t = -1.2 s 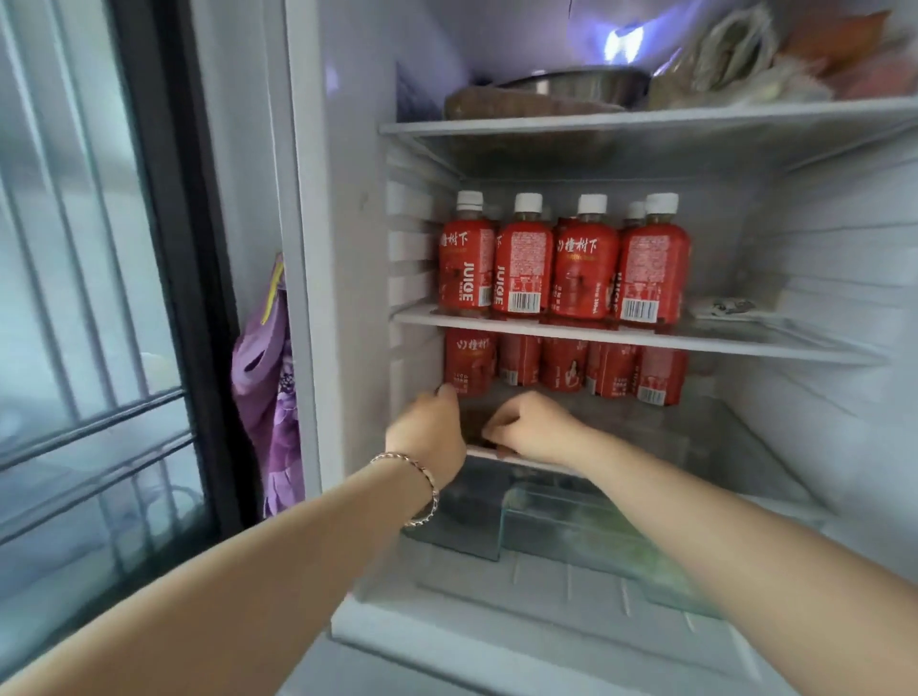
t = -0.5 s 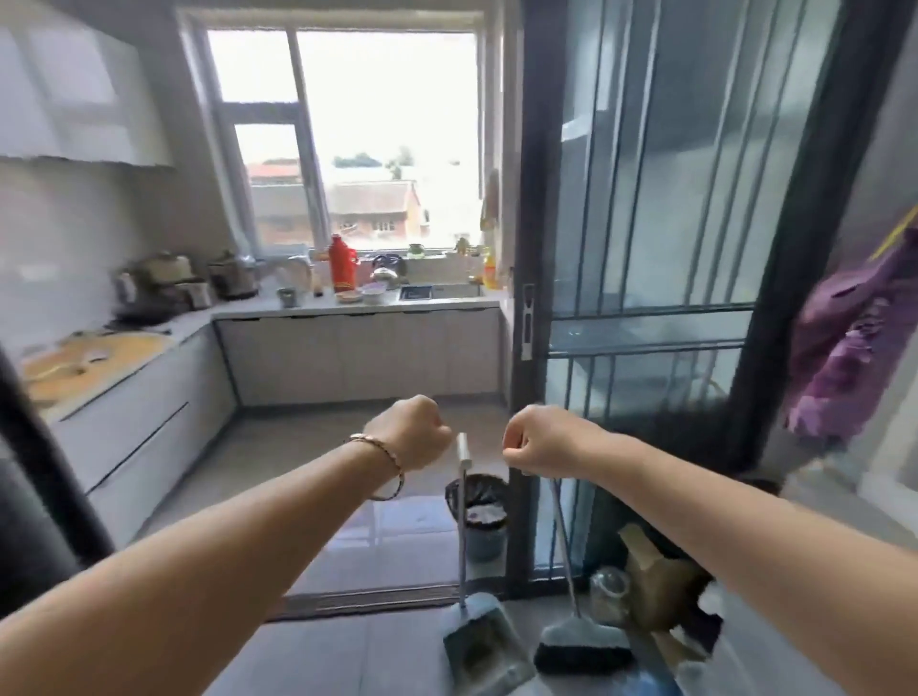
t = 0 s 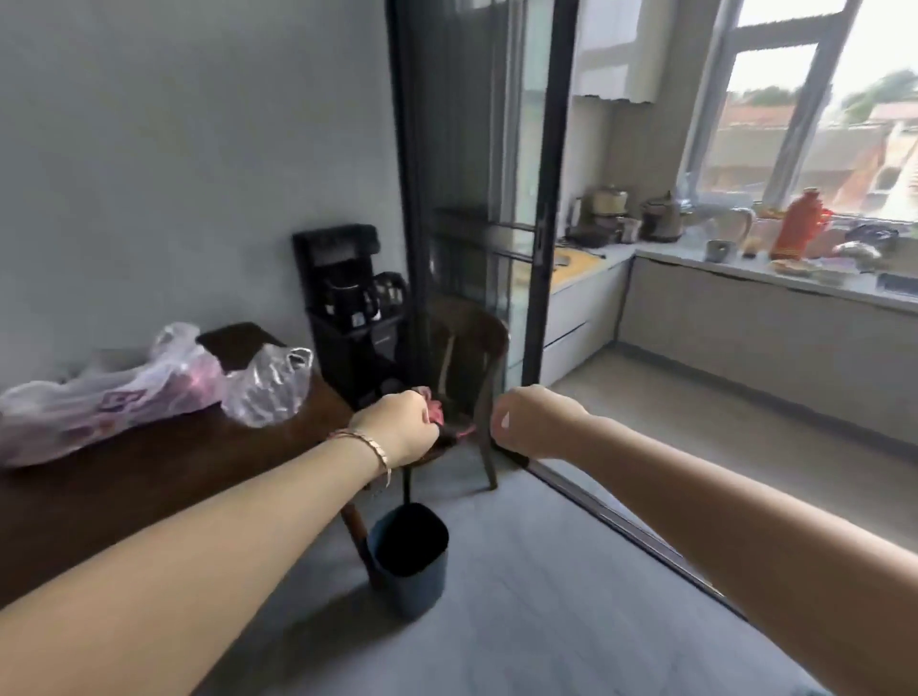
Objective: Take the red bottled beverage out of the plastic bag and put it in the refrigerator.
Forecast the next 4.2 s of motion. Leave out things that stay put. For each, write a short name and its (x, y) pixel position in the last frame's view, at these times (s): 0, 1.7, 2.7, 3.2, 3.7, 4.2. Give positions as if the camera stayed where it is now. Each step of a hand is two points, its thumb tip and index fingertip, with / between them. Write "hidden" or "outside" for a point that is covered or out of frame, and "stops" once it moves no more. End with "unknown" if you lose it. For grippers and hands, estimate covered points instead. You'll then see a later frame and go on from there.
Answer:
white plastic shopping bag: (115, 399) (42, 350) (64, 334) (69, 361) (63, 354) (60, 362)
red juice bottle with white cap: hidden (114, 340) (114, 340) (114, 340) (114, 340) (134, 346)
left hand: (430, 423)/(429, 434) (107, 382)/(130, 407) (118, 387)/(103, 401) (110, 392)/(103, 395) stops
right hand: (496, 422)/(498, 431) (140, 371)/(150, 376) (117, 325)/(109, 317) (181, 355)/(183, 360) (144, 368)/(164, 365) (175, 366)/(174, 352)

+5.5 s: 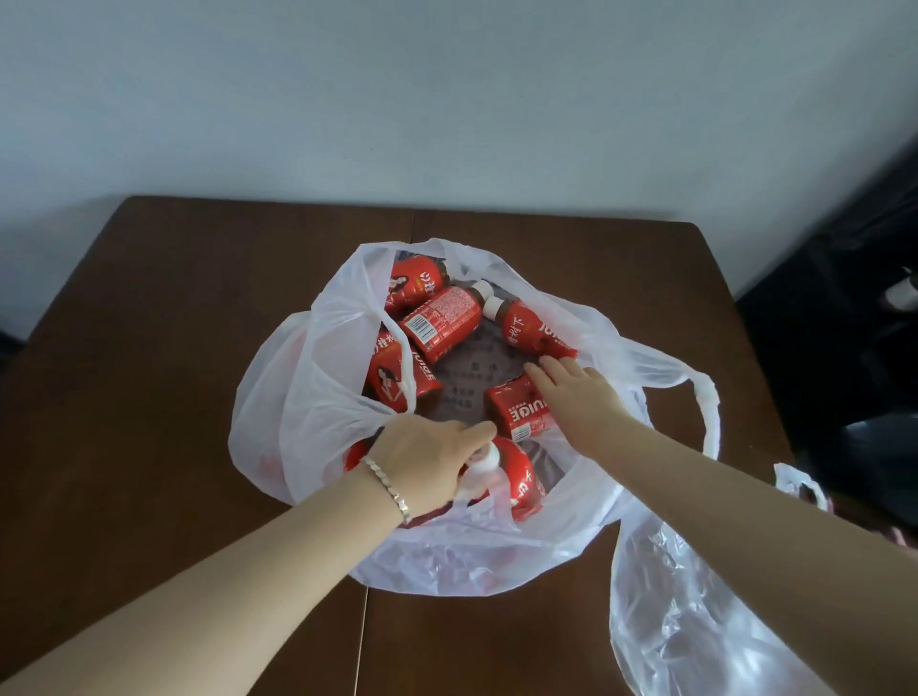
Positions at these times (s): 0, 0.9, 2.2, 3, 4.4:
red juice bottle with white cap: (367, 462) (386, 538) hidden hidden hidden
red juice bottle with white cap: (522, 406) (580, 470) hidden hidden hidden
left hand: (490, 453)/(514, 414) (483, 412)/(437, 353) unknown
right hand: (541, 419)/(525, 360) (545, 280)/(540, 288) unknown

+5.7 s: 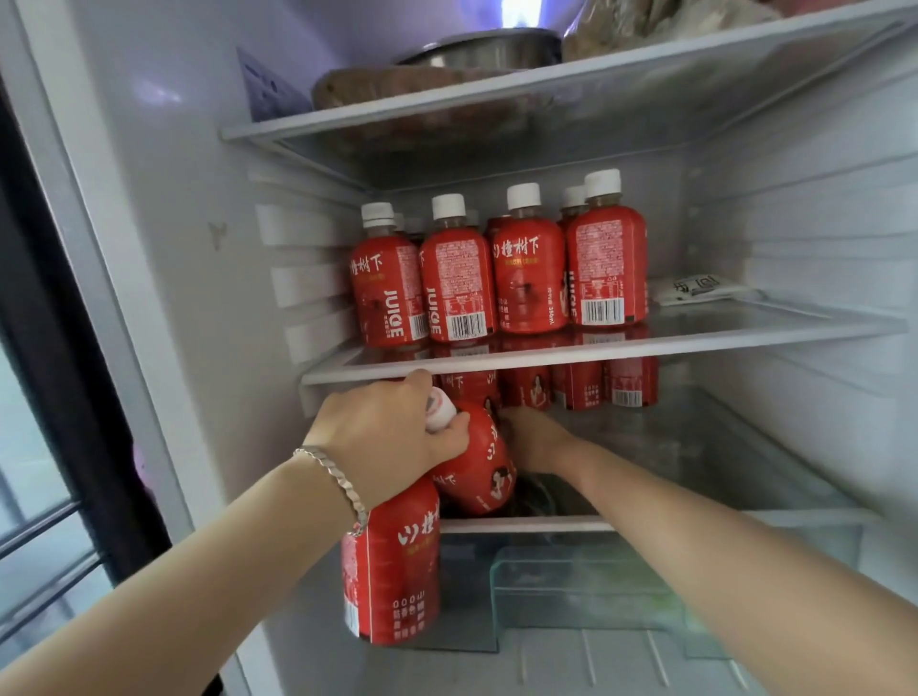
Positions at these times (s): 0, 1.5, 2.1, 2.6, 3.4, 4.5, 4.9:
red juice bottle with white cap: (392, 557) (495, 477) (553, 413) (528, 399) (528, 399) hidden hidden
red juice bottle with white cap: (473, 459) (581, 457) (623, 408) (586, 383) (585, 393) hidden hidden
left hand: (475, 404)/(426, 399) (509, 403)/(469, 378) (564, 425)/(516, 354) (496, 424)/(494, 372) (489, 418)/(498, 413) unknown
right hand: (492, 441)/(486, 447) (530, 473)/(581, 390) (568, 426)/(680, 371) (512, 405)/(612, 356) (530, 441)/(543, 411) unknown

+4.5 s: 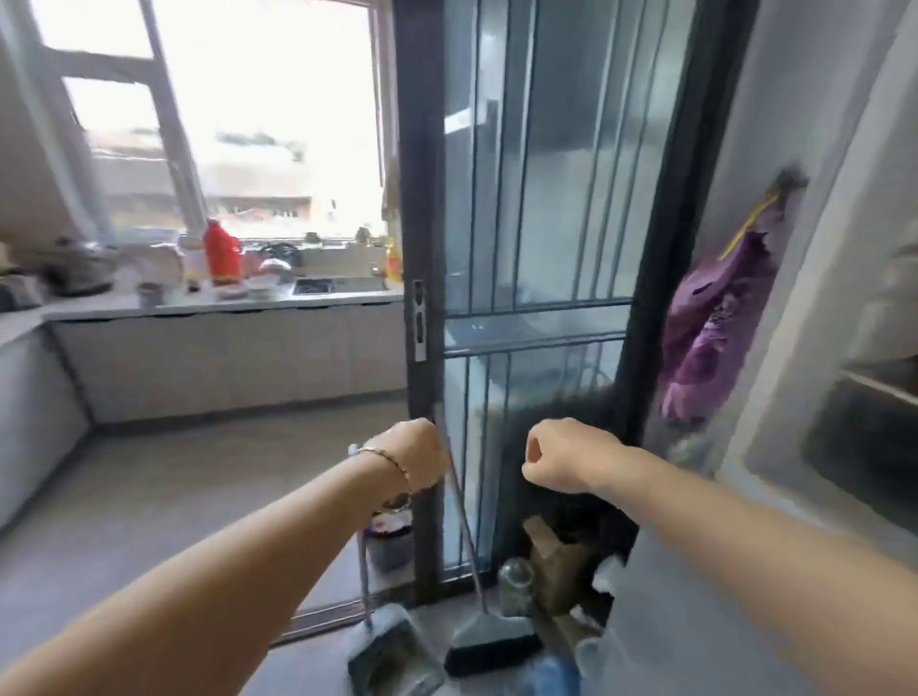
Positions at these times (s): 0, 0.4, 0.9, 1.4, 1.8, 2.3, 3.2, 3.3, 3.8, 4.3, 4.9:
left hand: (437, 454)/(429, 467) outside unknown
right hand: (529, 462)/(540, 471) outside unknown

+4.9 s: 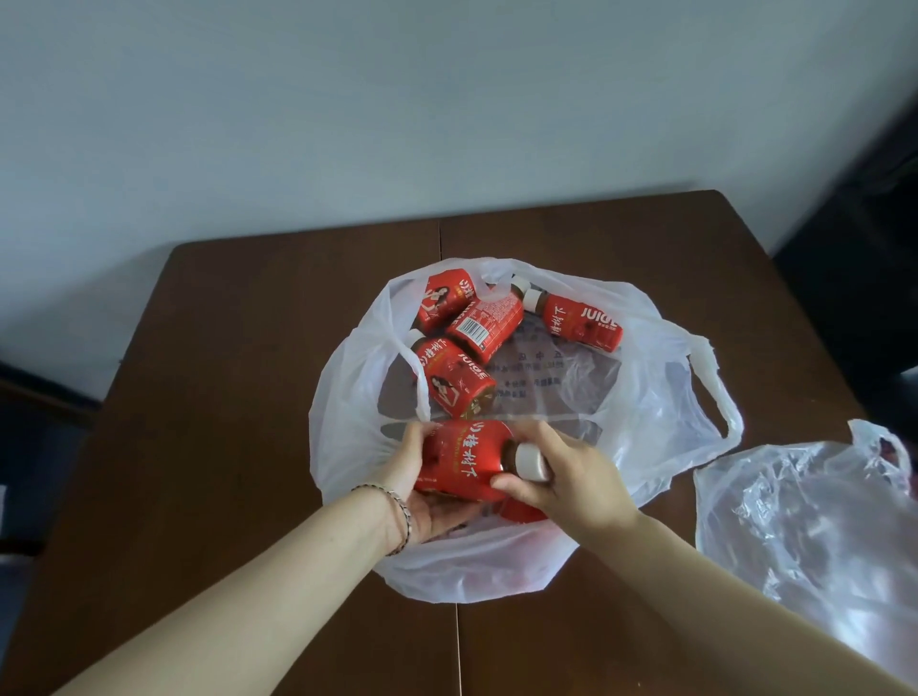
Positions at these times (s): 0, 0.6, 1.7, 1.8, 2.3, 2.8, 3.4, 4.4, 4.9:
red juice bottle with white cap: (524, 507) (580, 481) (662, 438) (735, 488) hidden hidden hidden hidden hidden
red juice bottle with white cap: (470, 459) (521, 412) (549, 299) (602, 309) hidden hidden hidden hidden hidden
red juice bottle with white cap: (453, 376) (454, 381) (446, 401) (464, 391) hidden hidden hidden hidden hidden
left hand: (450, 421)/(470, 464) (431, 327)/(423, 337) (501, 322)/(481, 293) (533, 315)/(499, 285) unknown
right hand: (488, 474)/(506, 428) (514, 400)/(535, 384) (541, 276)/(590, 237) (602, 257)/(661, 228) unknown

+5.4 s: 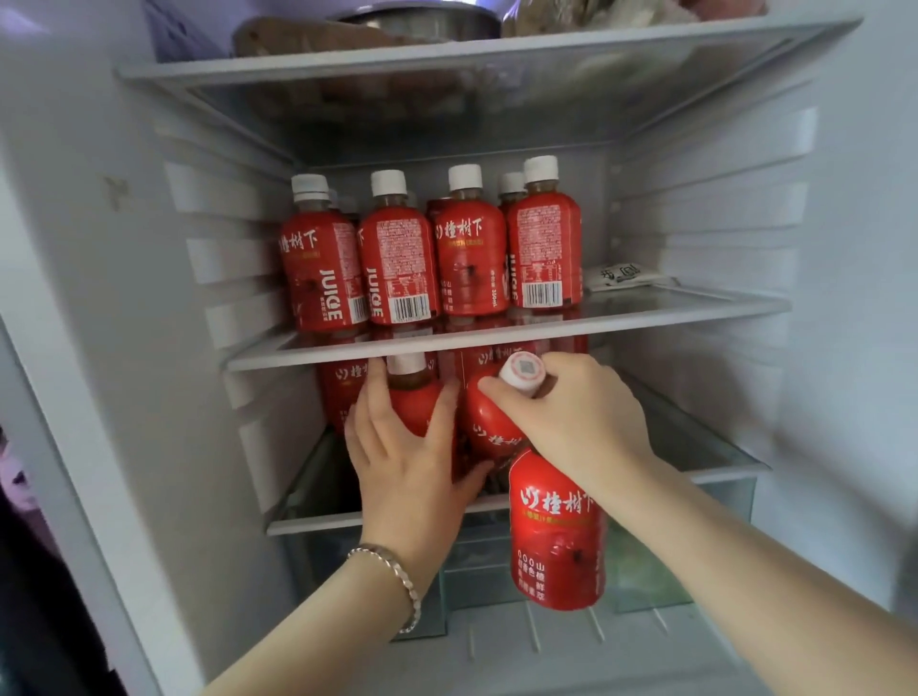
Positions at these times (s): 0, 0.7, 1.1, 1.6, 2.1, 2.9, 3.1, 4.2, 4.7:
red juice bottle with white cap: (556, 528) (606, 436) (595, 439) (587, 389) (582, 371) stops
red juice bottle with white cap: (498, 412) (504, 413) (504, 416) (501, 414) (502, 410) (487, 426) (486, 426) (405, 407) (398, 402)
red juice bottle with white cap: (417, 416) (398, 419) (401, 418) (401, 416) (402, 411) (397, 421) (389, 420) (335, 407) (330, 403)
left hand: (487, 465)/(450, 384) (532, 446)/(474, 379) (528, 446)/(470, 377) (528, 444)/(467, 379) (531, 439)/(470, 372) (431, 430)/(366, 364) (423, 426)/(367, 362) (365, 446)/(351, 380) (364, 450)/(334, 369)
right hand: (478, 371)/(507, 382) (591, 279)/(610, 302) (564, 352)/(608, 334) (546, 361)/(610, 324) (575, 366)/(570, 355) (494, 344)/(504, 349) (490, 345)/(503, 355) (373, 407)/(420, 338) (418, 446)/(411, 440)

